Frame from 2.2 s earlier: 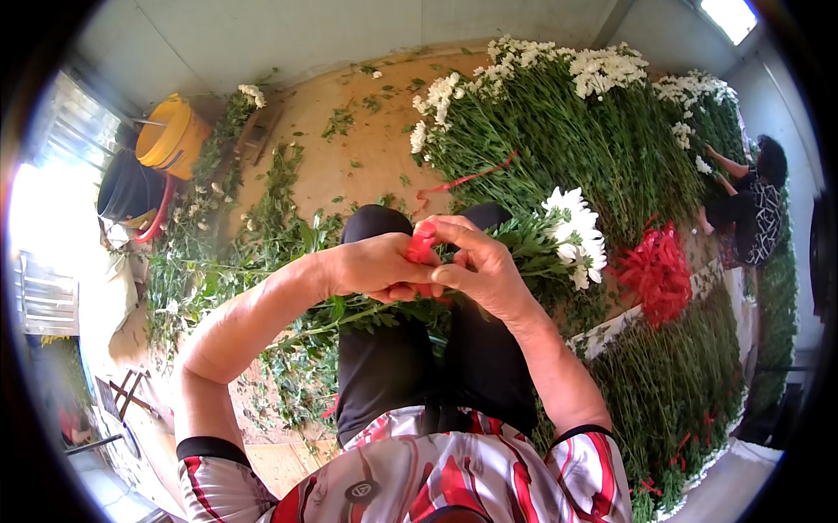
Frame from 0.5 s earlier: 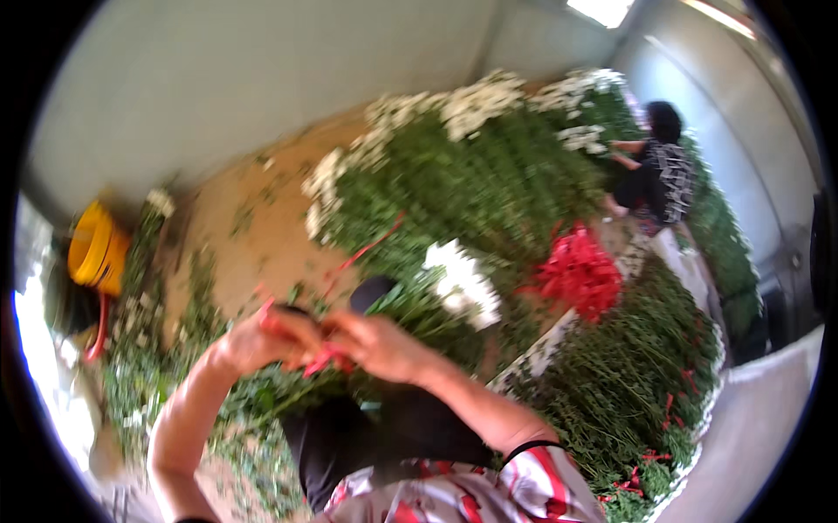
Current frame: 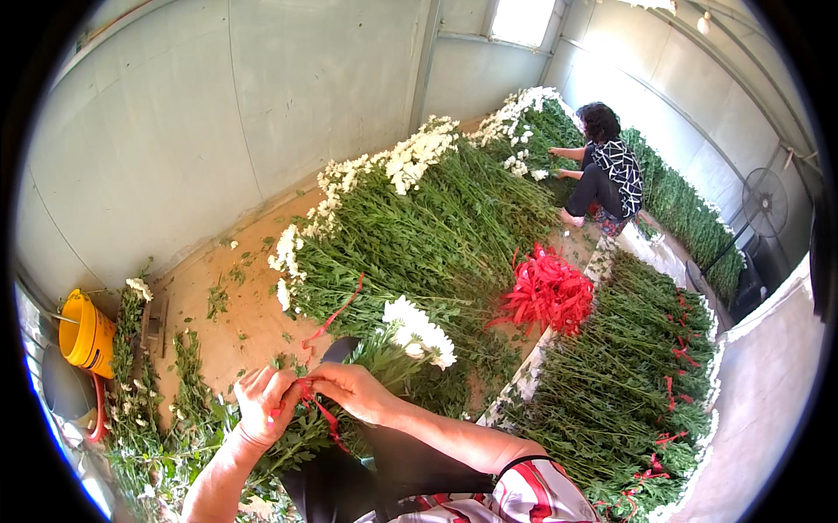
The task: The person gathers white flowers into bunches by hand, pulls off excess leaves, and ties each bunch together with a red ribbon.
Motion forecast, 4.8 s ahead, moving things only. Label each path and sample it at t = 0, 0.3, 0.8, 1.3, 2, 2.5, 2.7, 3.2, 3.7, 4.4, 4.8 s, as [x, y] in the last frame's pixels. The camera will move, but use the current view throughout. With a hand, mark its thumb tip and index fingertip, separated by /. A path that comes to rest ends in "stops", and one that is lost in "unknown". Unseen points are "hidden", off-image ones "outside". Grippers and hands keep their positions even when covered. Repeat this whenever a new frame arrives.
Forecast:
bunch of white flowers: [318, 412] [310, 426] [335, 404] [346, 406] [331, 415] [335, 415] [324, 417] [297, 420] [318, 422] [518, 352] [637, 359]
red ribbon: [308, 392] [313, 405] [314, 401] [296, 412] [314, 425] [320, 421] [311, 416] [343, 410] [389, 376] [502, 356] [502, 356]
left hand: [301, 385]/[292, 385] [283, 399]/[267, 401] [261, 369]/[270, 396] [301, 399]/[304, 402] [282, 405]/[288, 410] [296, 398]/[292, 397] [294, 396]/[286, 396] [333, 450]/[329, 444] [315, 456]/[307, 423] [333, 407]/[347, 364] [448, 358]/[487, 318]
right hand: [316, 384]/[304, 380] [333, 390]/[337, 403] [330, 430]/[339, 425] [301, 400]/[307, 392] [307, 422]/[312, 405] [312, 400]/[308, 387] [303, 404]/[294, 395] [343, 377]/[339, 372] [375, 358]/[364, 354] [418, 401]/[410, 385] [660, 358]/[648, 351]

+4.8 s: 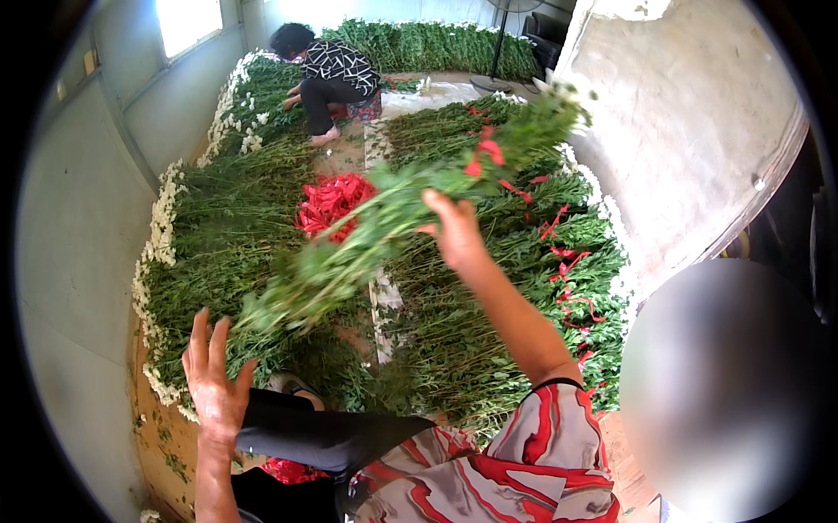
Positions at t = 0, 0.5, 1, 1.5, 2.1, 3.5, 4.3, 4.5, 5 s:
bunch of white flowers: [412, 209] [490, 273] hidden hidden hidden hidden hidden hidden hidden
red ribbon: [221, 388] [221, 388] [221, 388] [222, 393] [268, 444] [284, 439] stops
bunch of white flowers: hidden hidden hidden hidden hidden [263, 428] [246, 432] [236, 418] [236, 426]
left hand: [242, 368]/[221, 322] [188, 505]/[184, 502] [247, 510]/[249, 507] [252, 426]/[242, 414] [281, 438]/[281, 434] [251, 425]/[260, 422] [241, 424]/[265, 425] [217, 419]/[226, 409] [225, 424]/[231, 414]
right hand: [426, 191]/[422, 190] [482, 285]/[478, 288] [355, 348]/[361, 348] [240, 379]/[233, 380] [230, 389]/[221, 383] [269, 378]/[272, 380] [233, 326]/[232, 328] [259, 392]/[258, 393] [229, 361]/[225, 356]

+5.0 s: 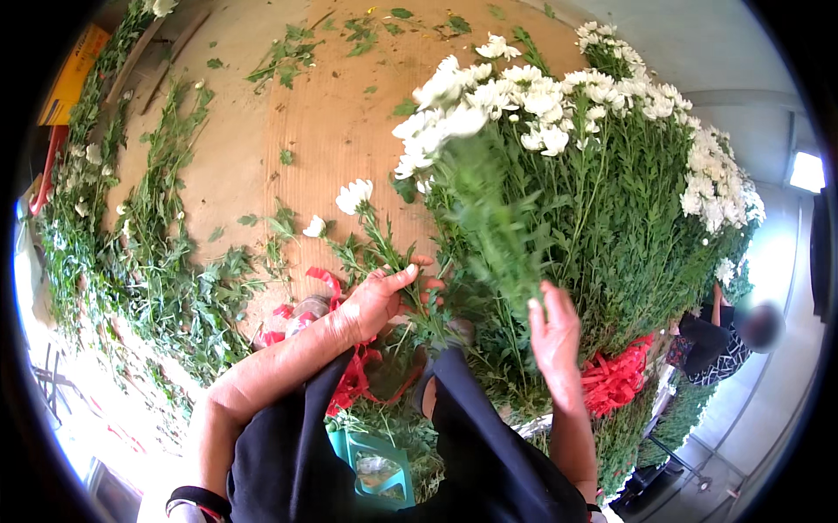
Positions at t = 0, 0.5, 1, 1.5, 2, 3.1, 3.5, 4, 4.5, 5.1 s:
bunch of white flowers: [409, 285] [397, 294] [394, 298] [390, 297] [357, 326] [392, 287] [400, 285] [392, 282] [391, 274] [385, 270]
left hand: [415, 265]/[430, 262] [409, 276]/[425, 270] [400, 276]/[414, 272] [397, 279]/[412, 276] [355, 344]/[388, 328] [398, 274]/[402, 270] [419, 284]/[422, 276] [405, 271]/[419, 276] [381, 253]/[400, 257] [384, 249]/[403, 247]
right hand: [535, 297]/[542, 285] [493, 334]/[487, 325] [528, 334]/[532, 324] [501, 268]/[520, 242] [405, 312]/[409, 302] [449, 282]/[449, 271] [438, 290]/[435, 279] [427, 294]/[424, 285] [467, 266]/[477, 255] [466, 303]/[469, 287]

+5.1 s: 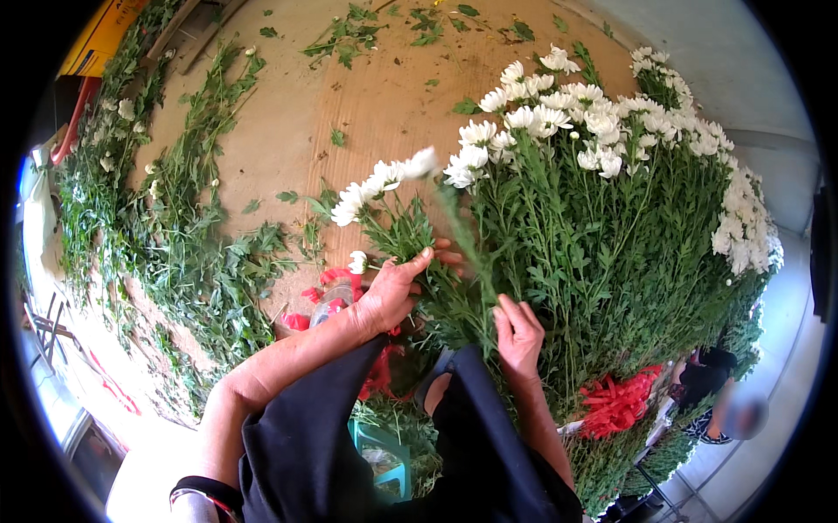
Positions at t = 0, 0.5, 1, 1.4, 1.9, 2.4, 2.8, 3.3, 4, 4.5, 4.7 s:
bunch of white flowers: [426, 268] [425, 271] [411, 277] [272, 360] [254, 341] [359, 309] [370, 285] [417, 266] [405, 288] [422, 296] [420, 300]
left hand: [428, 247]/[446, 247] [435, 255]/[448, 250] [416, 262]/[429, 262] [278, 376]/[302, 370] [178, 284]/[204, 268] [352, 295]/[365, 284] [378, 277]/[389, 273] [426, 258]/[443, 256] [404, 267]/[420, 281] [429, 279]/[444, 286] [425, 282]/[439, 295]
right hand: [500, 310]/[504, 294] [477, 315]/[484, 297] [478, 290]/[482, 273] [492, 294]/[493, 278] [516, 354]/[512, 345] [412, 266]/[423, 234] [462, 252]/[466, 229] [445, 297]/[449, 247] [473, 292]/[475, 282] [432, 253]/[436, 264] [429, 263]/[432, 273]

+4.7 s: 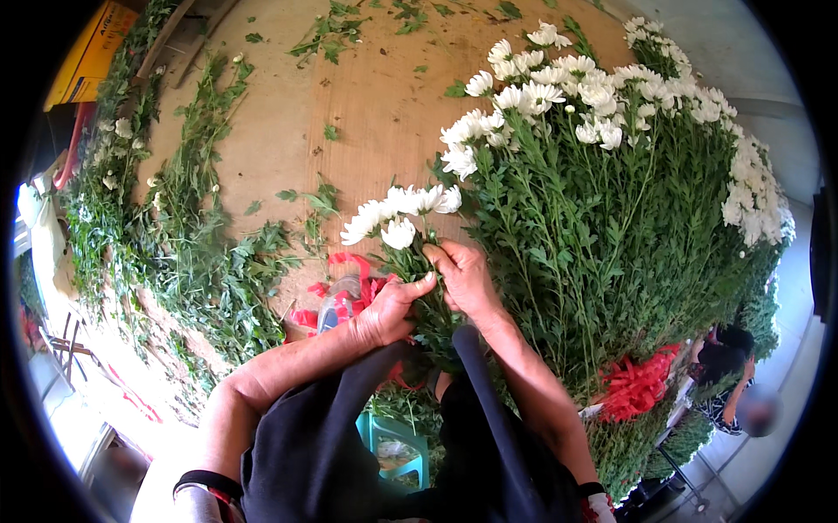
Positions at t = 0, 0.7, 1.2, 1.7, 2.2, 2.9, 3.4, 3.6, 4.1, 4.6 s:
bunch of white flowers: [426, 288] [401, 287] [397, 282] [407, 279] [393, 277] [376, 275] [386, 269] stops
white flower stem: hidden hidden hidden hidden hidden hidden [541, 188] [535, 199] [549, 241] [579, 232]
left hand: [429, 269]/[445, 281] [390, 256]/[407, 282] [387, 254]/[407, 278] [401, 249]/[425, 274] [384, 250]/[408, 272] [363, 245]/[387, 266] [373, 243]/[396, 263] stops
right hand: [433, 250]/[437, 260] [498, 259]/[506, 252] [529, 229]/[545, 216] [526, 251]/[529, 235] [508, 274]/[512, 258] [484, 239]/[501, 215] [536, 200]/[538, 183] [535, 207]/[533, 194] [549, 247]/[554, 235] [579, 236]/[583, 218]

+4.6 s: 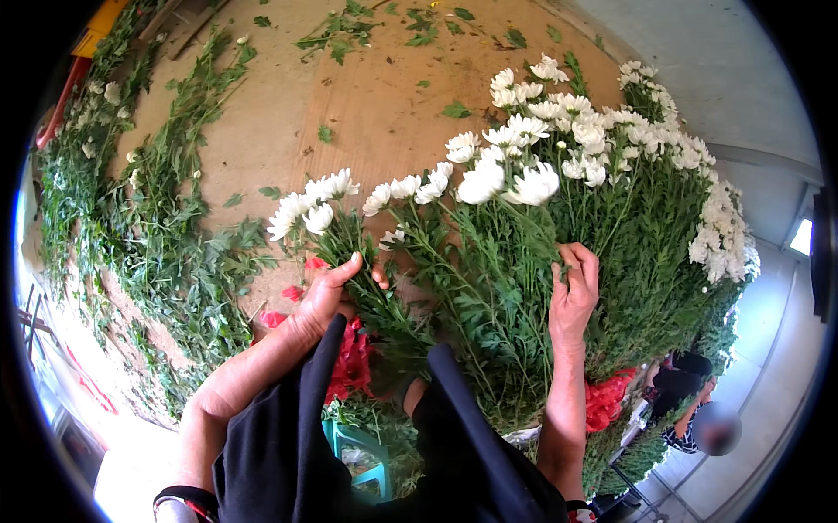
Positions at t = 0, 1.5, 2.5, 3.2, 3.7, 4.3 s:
bunch of white flowers: [364, 277] [371, 271] [387, 275] [384, 290] [409, 308] [346, 299]
white flower stem: [555, 259] [559, 328] [494, 265] hidden hidden hidden
left hand: [353, 250]/[375, 275] [369, 256]/[390, 283] [384, 256]/[404, 276] [398, 285]/[408, 281] [424, 319]/[435, 295] [338, 280]/[354, 285]
right hand: [554, 263]/[560, 247] [537, 300]/[535, 292] [502, 284]/[499, 261] [413, 344]/[415, 316] [408, 281]/[411, 251] [462, 305]/[468, 296]

